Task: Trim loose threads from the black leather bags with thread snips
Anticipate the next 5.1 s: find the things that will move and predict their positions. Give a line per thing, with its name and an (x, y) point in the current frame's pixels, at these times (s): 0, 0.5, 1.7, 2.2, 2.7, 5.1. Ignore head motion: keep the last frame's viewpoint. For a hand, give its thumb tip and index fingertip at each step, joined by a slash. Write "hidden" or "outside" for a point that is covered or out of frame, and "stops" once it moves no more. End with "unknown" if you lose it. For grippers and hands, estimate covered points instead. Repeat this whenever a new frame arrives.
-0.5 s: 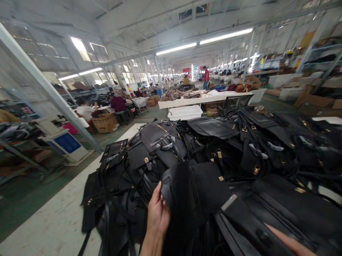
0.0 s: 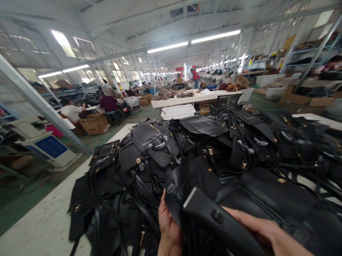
black electric thread trimmer: hidden (213, 188) (215, 194) (204, 198) (209, 200) hidden

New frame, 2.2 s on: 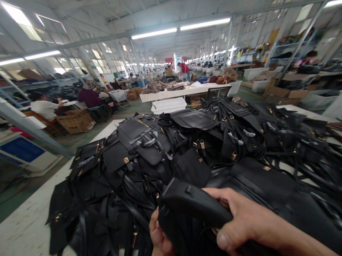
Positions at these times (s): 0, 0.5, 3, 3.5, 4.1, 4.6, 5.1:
black leather bag panel: hidden (181, 221) hidden (229, 184) (224, 187) stops
pink-handled thread snips: hidden hidden hidden (266, 185) (239, 192) stops

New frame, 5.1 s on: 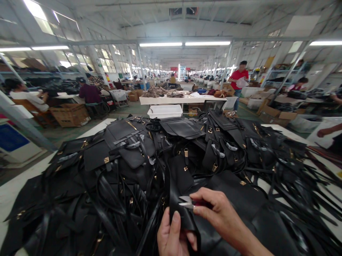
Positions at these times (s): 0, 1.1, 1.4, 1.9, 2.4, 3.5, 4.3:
pink-handled thread snips: (192, 203) (192, 205) (192, 207) (194, 204) (193, 206) (195, 202) (198, 199)

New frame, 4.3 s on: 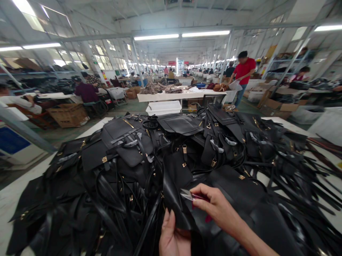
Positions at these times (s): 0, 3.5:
black leather bag panel: (177, 199) (185, 215)
left hand: (177, 213)/(172, 202) (187, 237)/(182, 224)
right hand: (194, 201)/(191, 200) outside/(214, 250)

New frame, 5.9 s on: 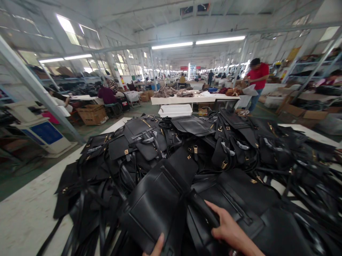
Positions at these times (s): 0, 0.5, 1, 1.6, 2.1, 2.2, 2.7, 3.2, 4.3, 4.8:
black leather bag panel: hidden hidden (156, 195) (170, 191) (179, 202) (180, 205) (183, 207) (179, 207) (173, 210) (173, 210)
black electric thread trimmer: (204, 211) (198, 204) (207, 205) (211, 209) (201, 203) (198, 201) (192, 190) (199, 196) (202, 205) (202, 206)
right hand: (216, 235)/(201, 201) (207, 221)/(196, 194) (217, 227)/(207, 198) (217, 235)/(211, 206) unknown

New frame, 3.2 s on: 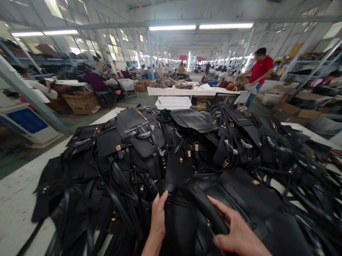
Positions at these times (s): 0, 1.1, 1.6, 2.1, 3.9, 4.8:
black leather bag panel: (180, 217) (172, 219) (173, 220) (180, 222) (188, 218) (190, 223)
black electric thread trimmer: (206, 208) (209, 218) (209, 219) (202, 220) (206, 203) (209, 213)
left hand: (165, 191)/(166, 187) (158, 193)/(158, 191) (156, 189)/(159, 190) (165, 188)/(167, 184) (170, 189)/(176, 190) (173, 190)/(176, 188)
right hand: (219, 242)/(202, 197) (219, 253)/(207, 208) outside/(208, 210) outside/(201, 212) (217, 233)/(206, 194) outside/(204, 202)

